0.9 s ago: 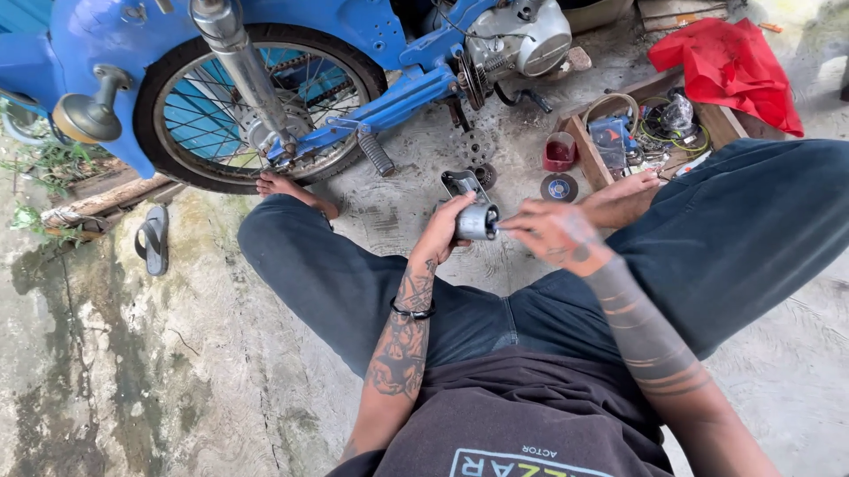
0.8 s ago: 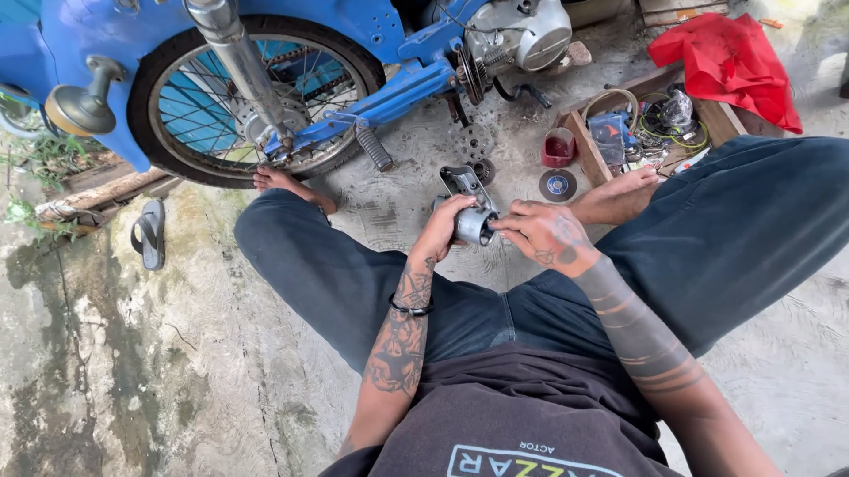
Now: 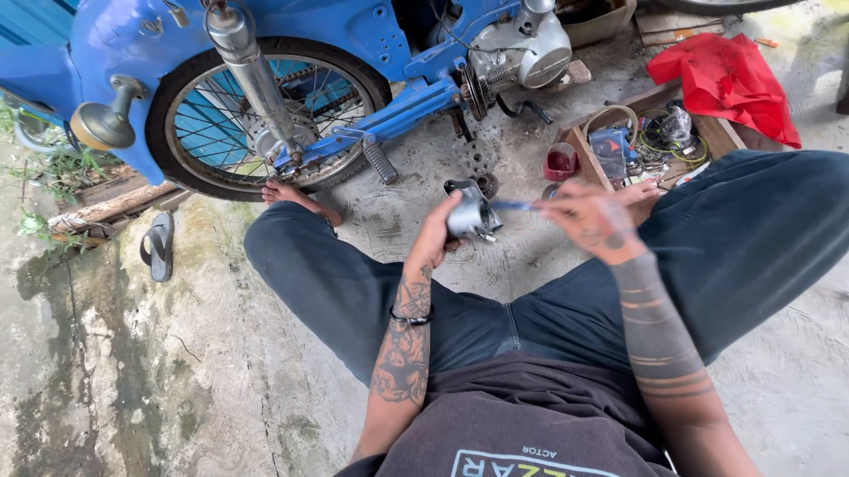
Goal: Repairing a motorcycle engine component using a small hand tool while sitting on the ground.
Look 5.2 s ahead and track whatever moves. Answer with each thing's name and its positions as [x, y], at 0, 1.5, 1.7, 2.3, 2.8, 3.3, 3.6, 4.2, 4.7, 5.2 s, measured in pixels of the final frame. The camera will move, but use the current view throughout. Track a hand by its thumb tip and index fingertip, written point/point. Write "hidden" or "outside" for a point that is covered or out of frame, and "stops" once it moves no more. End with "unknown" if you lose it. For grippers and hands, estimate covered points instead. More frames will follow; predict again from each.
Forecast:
silver metal piston: [471, 219] [449, 213] [450, 214] [450, 214] [454, 215] [434, 219] [448, 227] [460, 216] [467, 206] [461, 192]
blue toothbrush: [517, 205] [485, 224] [485, 224] [505, 213] [500, 221] [483, 234] [491, 242] [489, 224] [516, 197] [520, 191]
left hand: [462, 192]/[469, 201] [427, 213]/[445, 188] [428, 214]/[447, 189] [431, 209]/[449, 190] [437, 205]/[451, 192] [412, 213]/[422, 202] [425, 216]/[438, 205] [438, 199]/[456, 192] [451, 208]/[459, 184] [471, 205]/[444, 181]
right hand: [540, 212]/[540, 208] [501, 234]/[494, 225] [499, 233]/[494, 223] [518, 222]/[512, 210] [506, 226]/[499, 215] [498, 240]/[487, 246] [509, 244]/[499, 251] [504, 236]/[497, 220] [528, 208]/[523, 197] [535, 202]/[526, 193]

